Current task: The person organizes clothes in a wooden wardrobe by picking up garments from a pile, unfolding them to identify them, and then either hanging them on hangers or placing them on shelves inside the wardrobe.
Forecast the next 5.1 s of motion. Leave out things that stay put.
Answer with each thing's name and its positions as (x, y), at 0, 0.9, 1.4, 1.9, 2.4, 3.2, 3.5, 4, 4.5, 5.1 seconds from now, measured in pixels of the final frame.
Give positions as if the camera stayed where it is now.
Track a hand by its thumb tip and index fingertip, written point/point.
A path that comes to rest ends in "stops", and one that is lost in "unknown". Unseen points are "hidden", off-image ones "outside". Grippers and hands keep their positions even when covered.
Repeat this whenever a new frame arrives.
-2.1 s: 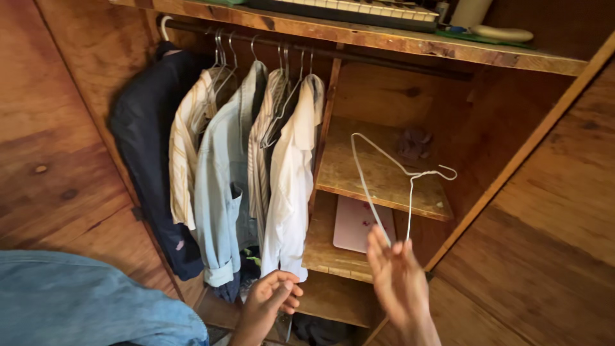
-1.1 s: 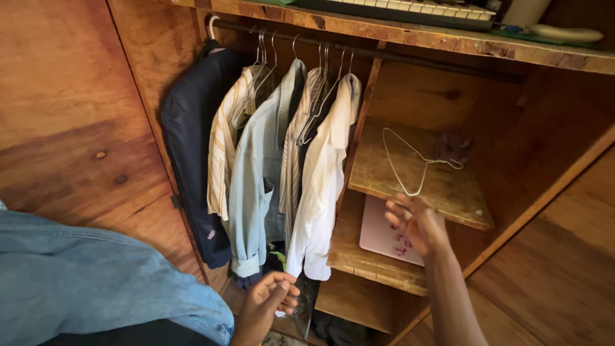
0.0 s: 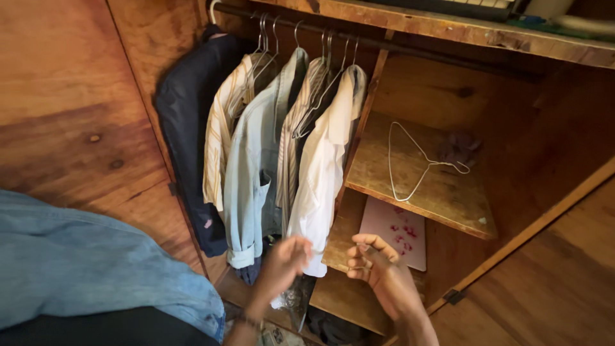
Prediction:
cream white shirt: (322, 173) (336, 173) (330, 172) (319, 188) (301, 209) (286, 229) (285, 216) (250, 228) (228, 250) (286, 251)
light blue collared shirt: hidden hidden hidden hidden (339, 175) (331, 204) (326, 202) (289, 209) (282, 232) (324, 260)
white wire hanger with thick hook: (355, 60) (369, 60) (371, 51) (359, 78) (342, 115) (357, 134) (383, 120) (308, 131) (308, 161) (376, 183)
left hand: (310, 248)/(312, 249) (353, 122)/(343, 114) (347, 107)/(341, 96) (329, 138)/(325, 129) (308, 173)/(303, 169) (295, 183)/(294, 177) (309, 158)/(312, 156) (246, 185)/(241, 176) (224, 215)/(224, 208) (268, 217)/(254, 192)
right hand: (364, 246)/(354, 242) (401, 248)/(392, 248) (399, 248)/(389, 248) (390, 247)/(379, 248) (383, 245)/(372, 244) (379, 246)/(369, 244) (385, 247)/(375, 244) (360, 236)/(350, 234) (324, 193)/(331, 161) (364, 198)/(366, 194)

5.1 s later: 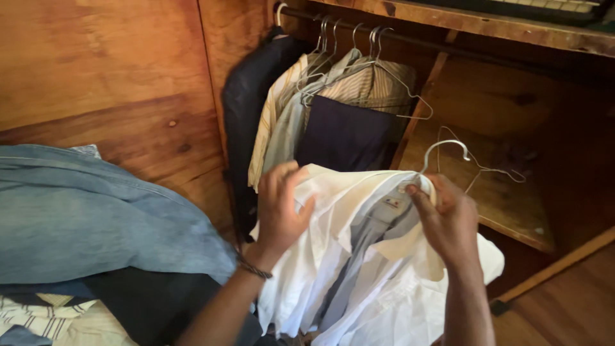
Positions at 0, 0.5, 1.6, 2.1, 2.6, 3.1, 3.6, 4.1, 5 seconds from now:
cream white shirt: (327, 235) (360, 242) (340, 234) (345, 282) (350, 256) (301, 217) (289, 199) (286, 236) (319, 257)
white collared shirt: hidden (335, 265) (341, 297) (335, 322) (404, 313) (372, 293) (385, 290) (388, 301) (314, 312)
light blue collared shirt: (365, 245) (389, 264) (396, 316) (374, 318) hidden hidden hidden (415, 324) (352, 308)
white wire hanger with thick hook: (424, 171) (453, 196) (474, 242) (406, 247) (448, 262) (465, 261) (466, 234) (448, 235) (371, 226)
left hand: (317, 198)/(307, 174) (332, 213)/(325, 184) (331, 191)/(332, 177) (374, 268)/(380, 259) (348, 184)/(355, 181) (274, 143)/(278, 136) (275, 132)/(283, 123) (291, 166)/(308, 167) (332, 257)/(338, 236)
right hand: (409, 188)/(411, 185) (437, 215)/(444, 203) (447, 266)/(435, 245) (394, 270)/(379, 260) (409, 275)/(397, 276) (425, 287)/(410, 274) (435, 259)/(425, 244) (410, 256)/(411, 252) (364, 250)/(354, 240)

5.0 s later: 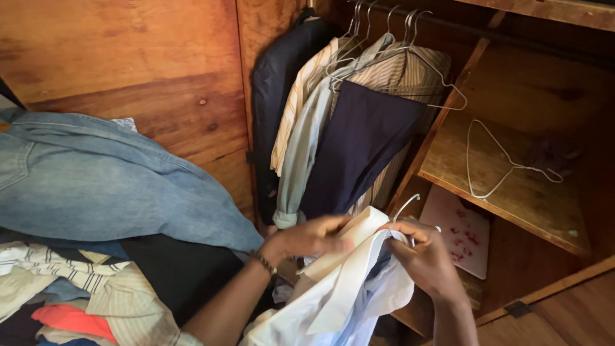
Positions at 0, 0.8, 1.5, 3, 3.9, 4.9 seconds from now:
cream white shirt: (341, 245) (280, 200) (139, 187) (116, 214) (150, 216) (150, 216)
white collared shirt: (332, 298) (346, 293) (306, 280) (297, 273) (345, 278) (394, 302)
light blue collared shirt: (370, 298) (379, 307) (338, 292) (328, 280) (340, 278) (372, 265)
white wire hanger with thick hook: (395, 219) (439, 218) (385, 211) (376, 204) (382, 212) (426, 222)
left hand: (353, 247)/(359, 227) (272, 172)/(279, 168) (48, 112)/outside (13, 137)/outside (347, 237)/(343, 226) (322, 207)/(322, 200)
right hand: (386, 243)/(376, 232) (410, 243)/(401, 227) (365, 235)/(353, 226) (362, 224)/(353, 211) (377, 231)/(371, 215) (416, 236)/(415, 211)

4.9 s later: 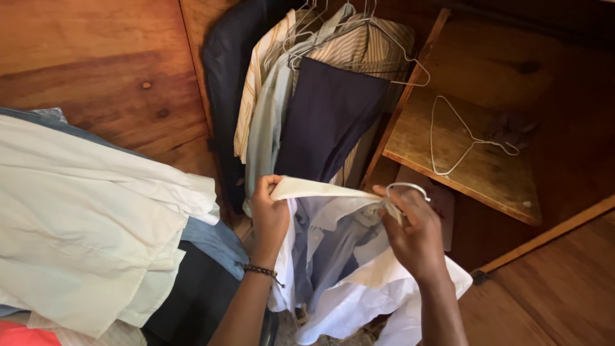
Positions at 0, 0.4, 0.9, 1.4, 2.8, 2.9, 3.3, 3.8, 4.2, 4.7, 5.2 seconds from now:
white collared shirt: (360, 279) (320, 197) (318, 205) (327, 215) (373, 212) (367, 212) (310, 213) (267, 215) (270, 206) (304, 235) (315, 235)
light blue collared shirt: (336, 245) (335, 255) (319, 267) (308, 275) (316, 299) (314, 301) (320, 306) (351, 297) (356, 293) (310, 303) (312, 293)
white wire hanger with thick hook: (389, 197) (401, 206) (404, 204) (394, 206) (350, 239) (333, 249) (343, 254) (395, 232) (403, 217) (337, 200) (348, 201)
left hand: (286, 189)/(284, 181) (294, 193)/(295, 182) (295, 212)/(293, 199) (315, 229)/(313, 215) (382, 169)/(372, 172) (377, 165)/(369, 171) (310, 145)/(309, 141) (260, 142)/(269, 135) (271, 157)/(285, 148) (330, 206)/(329, 198) (308, 278)/(314, 249)
right hand: (379, 212)/(378, 187) (389, 221)/(382, 213) (390, 223)/(378, 211) (383, 228)/(370, 215) (343, 254)/(334, 247) (323, 269)/(322, 265) (336, 275)/(330, 277) (392, 256)/(383, 252) (391, 234)/(388, 226) (326, 236)/(326, 202) (338, 232)/(331, 223)

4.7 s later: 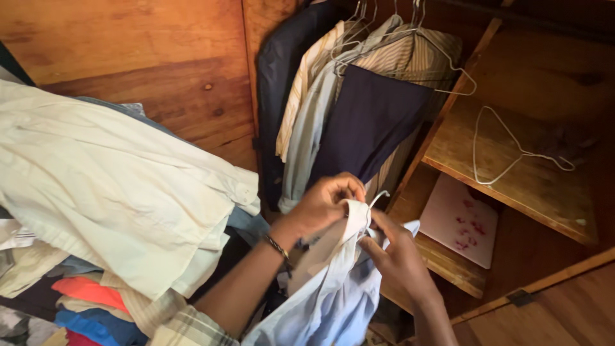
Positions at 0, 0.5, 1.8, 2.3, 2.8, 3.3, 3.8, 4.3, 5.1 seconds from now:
white collared shirt: (336, 235) (342, 236) (95, 139) (125, 152) (119, 148) (151, 155) stops
light blue collared shirt: (336, 303) (339, 295) (305, 253) (296, 244) (300, 251) (326, 262) (362, 281) (375, 279) (367, 285)
white wire hanger with thick hook: (370, 207) (380, 209) (386, 175) (364, 171) (364, 174) (377, 187) (391, 205) (400, 214) (399, 243)
left hand: (364, 211)/(362, 204) (335, 279)/(344, 253) outside (68, 115)/(36, 113) (106, 128)/(71, 108) (317, 210)/(313, 197) (337, 223)/(337, 198) (324, 210)/(324, 199) (326, 256)/(336, 239)
right hand: (357, 240)/(359, 208) (368, 239)/(363, 229) (367, 196)/(368, 184) (350, 192)/(349, 183) (349, 195)/(350, 185) (363, 208)/(368, 197) (382, 220)/(385, 211) (400, 224)/(399, 222) (417, 230)/(409, 229)

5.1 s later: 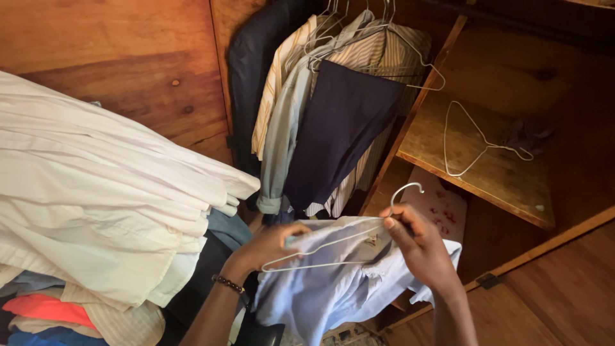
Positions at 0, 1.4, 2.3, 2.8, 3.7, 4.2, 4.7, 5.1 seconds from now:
light blue collared shirt: (341, 279) (303, 253) (306, 266) (328, 264) (314, 243) (318, 241) (304, 231) (192, 198)
white wire hanger with thick hook: (370, 235) (434, 268) (377, 215) (403, 242) (366, 249) (356, 254) (344, 243) (342, 229)
left hand: (300, 253)/(310, 234) (324, 213)/(329, 207) (283, 209)/(289, 206) (299, 240)/(311, 234) (327, 186)/(322, 193) (325, 215)/(329, 199) (302, 238)/(302, 234) (127, 174)/(119, 176)
right hand: (386, 221)/(379, 221) (421, 218)/(416, 219) (346, 205)/(338, 208) (382, 201)/(372, 207) (352, 203)/(344, 215) (334, 211)/(329, 210) (337, 193)/(321, 201) (338, 185)/(325, 190)

